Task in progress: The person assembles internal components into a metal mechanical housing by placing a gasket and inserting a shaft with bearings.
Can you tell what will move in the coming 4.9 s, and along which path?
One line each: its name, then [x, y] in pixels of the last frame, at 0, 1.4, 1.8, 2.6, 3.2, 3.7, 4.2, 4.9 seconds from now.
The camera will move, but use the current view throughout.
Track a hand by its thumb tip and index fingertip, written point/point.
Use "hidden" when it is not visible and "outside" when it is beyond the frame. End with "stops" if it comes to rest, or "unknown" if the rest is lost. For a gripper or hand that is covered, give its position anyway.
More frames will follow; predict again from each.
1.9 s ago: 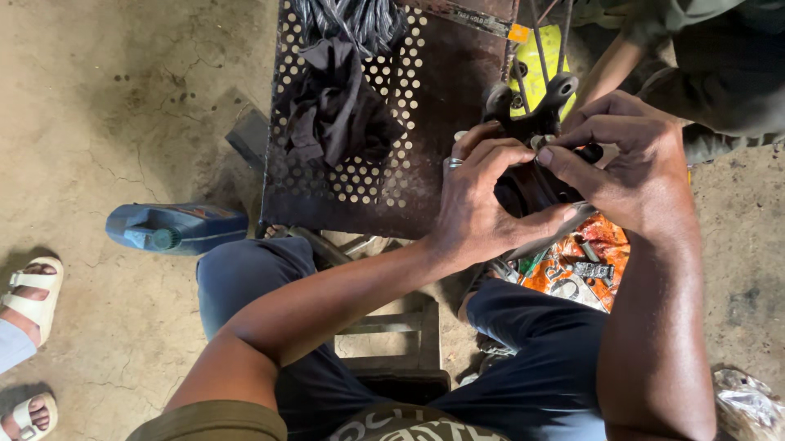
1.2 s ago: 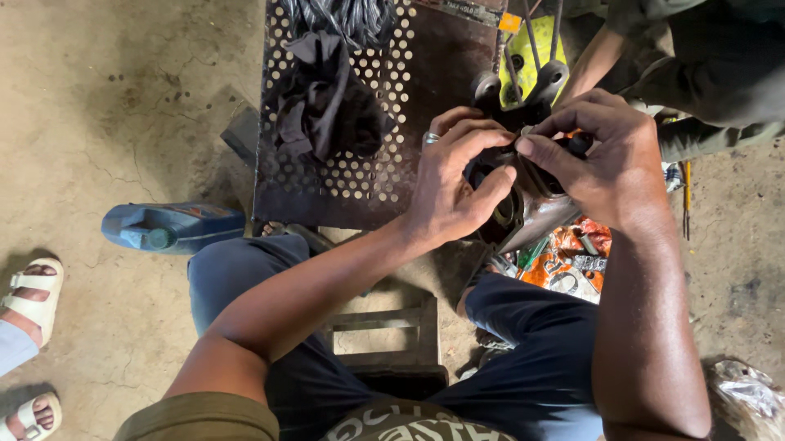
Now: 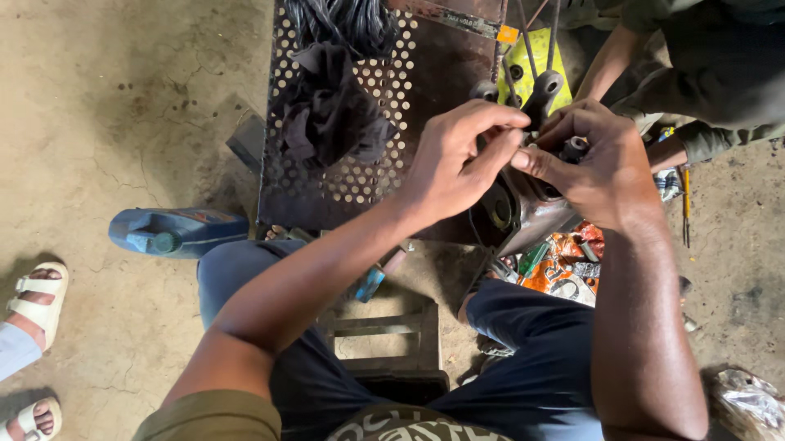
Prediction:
dark metal housing with mounting arms and shaft: [520, 194] [536, 198] [539, 202] stops
small steel hex bolt: [526, 138] [537, 147] stops
small steel hex bolt: hidden [662, 126] [588, 139] [574, 140] hidden hidden hidden [552, 145]
left hand: [516, 139]/[522, 121] [537, 161]/[532, 149] [540, 162]/[540, 151] [541, 160]/[537, 152] [540, 160]/[538, 151] [543, 162]/[531, 153] [536, 167]/[536, 149] [537, 168]/[534, 154]
right hand: [514, 161]/[532, 141] [671, 127]/[675, 107] [600, 147]/[606, 128] [575, 158]/[581, 138] [571, 154]/[569, 129] [568, 159]/[570, 136] [583, 156]/[570, 137] [570, 160]/[564, 141]

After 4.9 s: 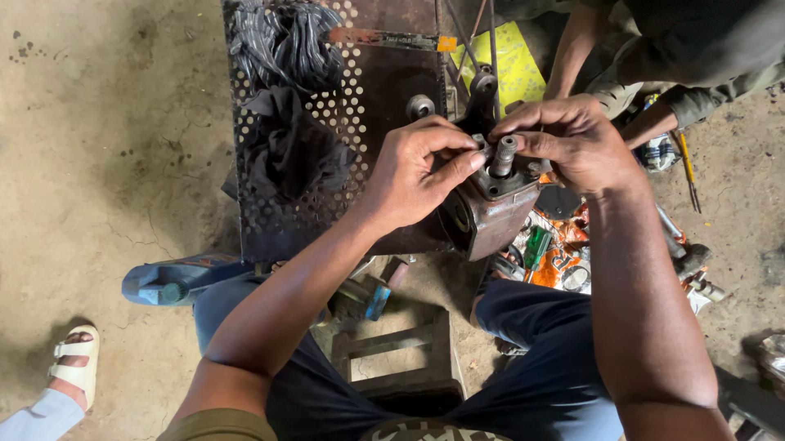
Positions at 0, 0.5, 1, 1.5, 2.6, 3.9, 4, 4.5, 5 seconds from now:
dark metal housing with mounting arms and shaft: [489, 195] [488, 198] [491, 198] [491, 197] [492, 204] [484, 177] [480, 168] [499, 155] [482, 177]
small steel hex bolt: [478, 141] [479, 144] [480, 146] [480, 144] hidden hidden [465, 118] stops
small steel hex bolt: [493, 136] [498, 137] [502, 138] hidden hidden hidden [474, 112] stops
left hand: [479, 160]/[475, 148] [478, 164]/[473, 150] [483, 163]/[478, 152] [481, 160]/[483, 148] [470, 163]/[478, 156] [449, 144]/[449, 129] [448, 143]/[446, 129] [407, 165]/[403, 153] [416, 166]/[414, 148]
right hand: [512, 147]/[503, 130] [517, 150]/[504, 131] [507, 152]/[509, 137] [519, 143]/[511, 128] [531, 139]/[529, 116] [529, 147]/[540, 133] [523, 146]/[529, 130] [527, 139]/[538, 125] [502, 162]/[510, 147]

